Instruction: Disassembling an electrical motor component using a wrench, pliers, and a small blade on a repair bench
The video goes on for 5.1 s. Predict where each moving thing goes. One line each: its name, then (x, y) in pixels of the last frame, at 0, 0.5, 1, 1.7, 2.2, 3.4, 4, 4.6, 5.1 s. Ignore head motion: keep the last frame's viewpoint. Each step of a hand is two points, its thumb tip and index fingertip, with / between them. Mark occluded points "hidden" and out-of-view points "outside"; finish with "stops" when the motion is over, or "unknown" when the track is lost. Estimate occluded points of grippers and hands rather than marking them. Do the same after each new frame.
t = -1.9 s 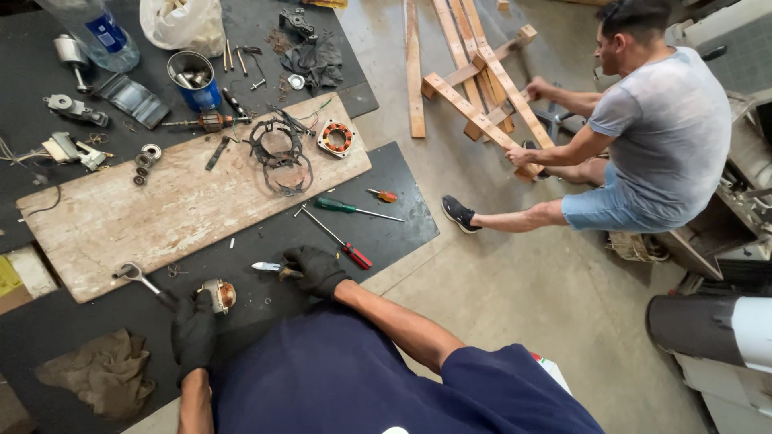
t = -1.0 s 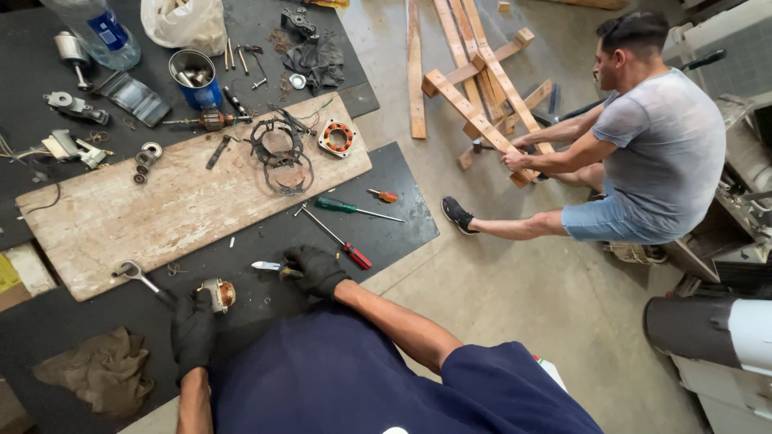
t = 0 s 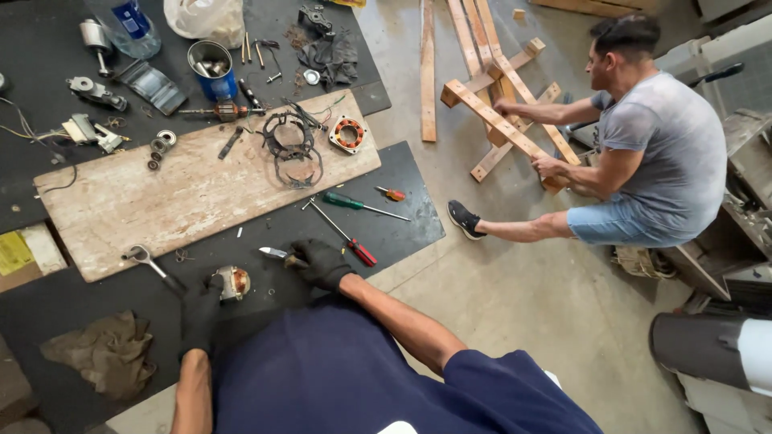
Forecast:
dark-handled pliers: (285, 256) (285, 257) (284, 256) (285, 256) (286, 253) (299, 241) stops
right hand: (286, 263)/(290, 244) (287, 265)/(290, 244) (290, 271)/(290, 243) (289, 272)/(292, 243) (287, 263)/(293, 241) (296, 261)/(308, 245) (305, 265)/(308, 257) stops

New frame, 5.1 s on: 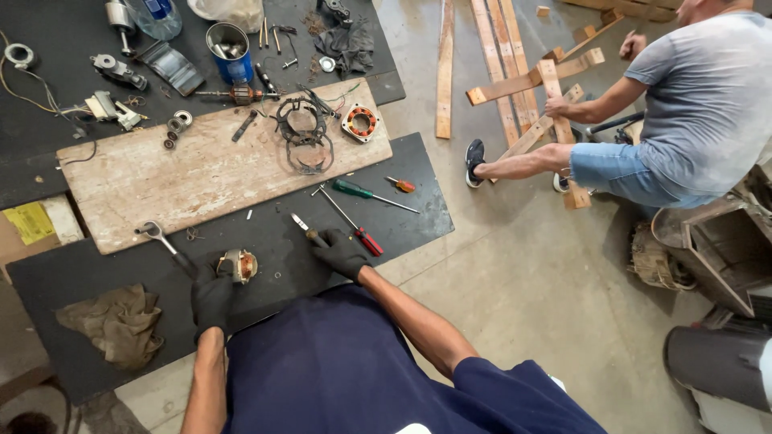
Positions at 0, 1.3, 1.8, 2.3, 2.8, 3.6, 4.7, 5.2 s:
dark-handled pliers: (308, 230) (308, 231) (308, 231) (309, 230) (310, 229) (309, 228) (257, 247) (219, 263)
right hand: (311, 253)/(314, 247) (311, 254)/(314, 247) (311, 253)/(315, 247) (311, 252)/(313, 246) (311, 252)/(315, 245) (311, 250)/(313, 244) (303, 273)/(294, 253) (277, 279)/(277, 266)

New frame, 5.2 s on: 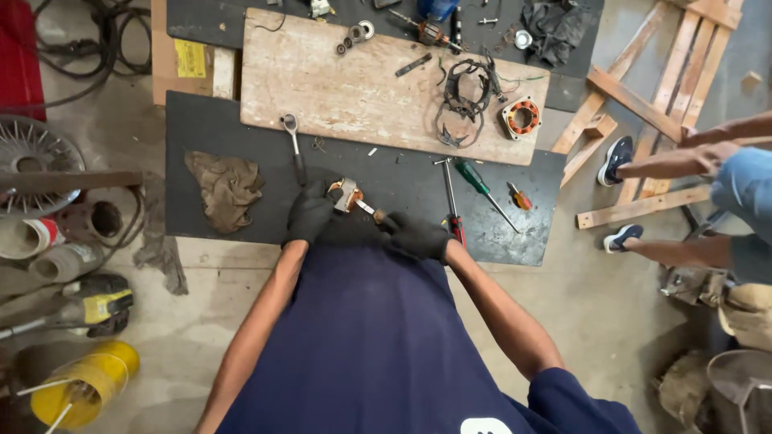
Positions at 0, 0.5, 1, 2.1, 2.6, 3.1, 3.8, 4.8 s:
dark-handled pliers: (376, 213) (371, 205) (395, 210) (412, 224) stops
left hand: (345, 188)/(336, 192) (341, 184)/(334, 191) (340, 169)/(330, 179) (353, 177)/(365, 170) (323, 150)/(317, 176) (377, 182)/(385, 189) (342, 150)/(338, 174) (399, 185)/(401, 182)
right hand: (384, 237)/(384, 221) (388, 231)/(390, 231) (397, 221)/(410, 210) (349, 222)/(353, 189) (357, 202)/(342, 184) (394, 194)/(398, 163) (367, 207)/(364, 179) (436, 124)/(426, 115)

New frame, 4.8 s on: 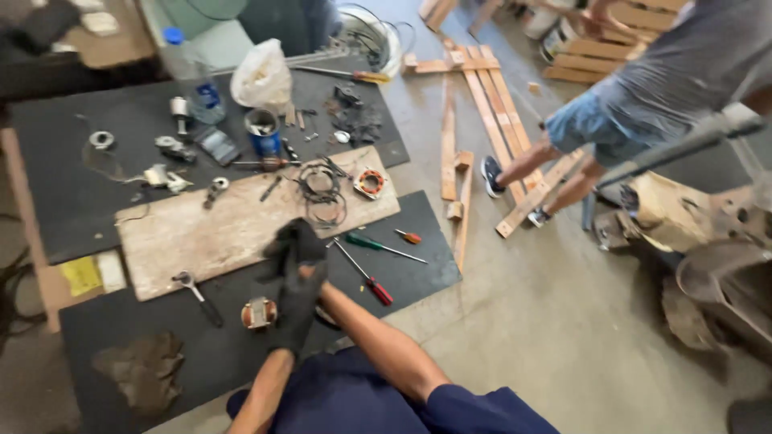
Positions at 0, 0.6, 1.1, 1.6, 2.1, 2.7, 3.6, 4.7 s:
dark-handled pliers: (326, 317) (326, 317) (326, 317) (326, 317) (326, 317) (326, 317) (326, 317) (314, 298)
pair of black work gloves: hidden hidden hidden hidden hidden (232, 303) (137, 333) (137, 333)
left hand: (297, 286)/(302, 284) (342, 275)/(333, 262) (303, 291)/(300, 284) (298, 280)/(302, 269) (280, 329)/(274, 299) (202, 317)/(207, 298) (154, 331)/(93, 324) (269, 300)/(251, 307)
right hand: (298, 227)/(290, 225) (337, 224)/(336, 231) (311, 224)/(306, 226) (287, 262)/(281, 258) (270, 297)/(259, 290) (241, 331)/(222, 320) (334, 322)/(333, 312) (319, 317)/(326, 301)

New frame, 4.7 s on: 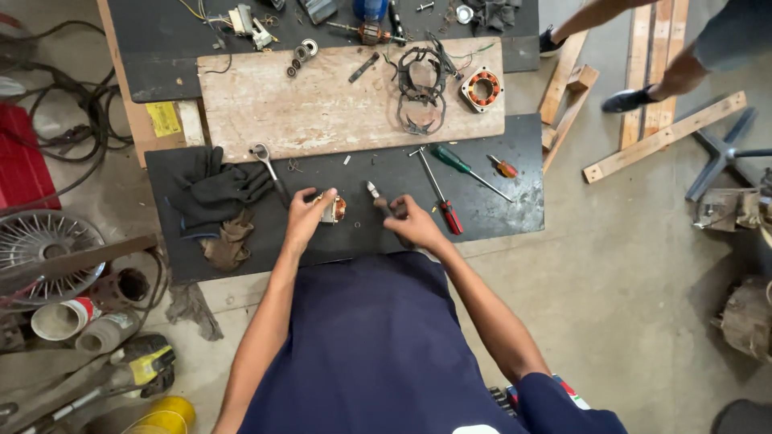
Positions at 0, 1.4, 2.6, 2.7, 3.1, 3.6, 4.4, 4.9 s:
motor stator with copper windings: (330, 209) (289, 218) (314, 210) (312, 208) (306, 211) (314, 208) stops
dark-handled pliers: (382, 203) (392, 205) (399, 204) (398, 204) (401, 209) (402, 207) (397, 210) (398, 216)
left hand: (337, 191)/(316, 189) (321, 231)/(287, 200) (309, 203)/(292, 173) (306, 205)/(292, 175) (307, 209)/(285, 176) (329, 216)/(305, 183) (322, 205)/(300, 174) (311, 200)/(297, 173)
right hand: (384, 224)/(393, 209) (441, 237)/(422, 209) (415, 221)/(422, 204) (413, 224)/(420, 207) (434, 227)/(432, 213) (436, 230)/(424, 218) (430, 230)/(422, 221) (430, 236)/(423, 229)

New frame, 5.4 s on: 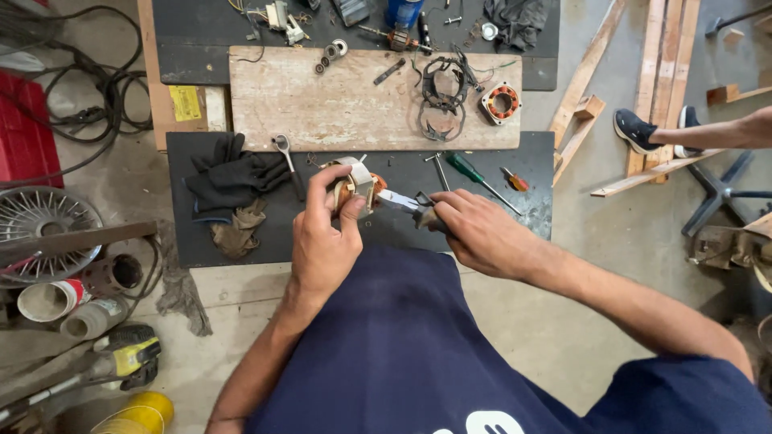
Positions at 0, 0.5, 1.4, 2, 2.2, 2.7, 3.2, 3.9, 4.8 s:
motor stator with copper windings: (355, 187) (359, 196) (355, 208) (343, 205) (340, 203) (346, 218) (343, 227) (348, 225) (357, 216)
dark-handled pliers: (417, 209) (415, 219) (407, 226) (393, 225) (384, 224) (391, 243) (405, 245) (404, 236) (421, 232)
left hand: (359, 198)/(347, 169) (356, 195)/(346, 166) (352, 211)/(343, 185) (340, 206)/(331, 182) (333, 204)/(329, 185) (338, 213)/(336, 191) (332, 227)/(326, 205) (339, 222)/(332, 207) (350, 222)/(338, 207)
right hand: (451, 233)/(443, 226) (439, 239)/(435, 234) (439, 260)/(427, 241) (421, 247)/(414, 235) (403, 246)/(402, 235) (406, 263)/(403, 253) (432, 262)/(412, 246) (429, 236)/(414, 234) (446, 257)/(434, 242)

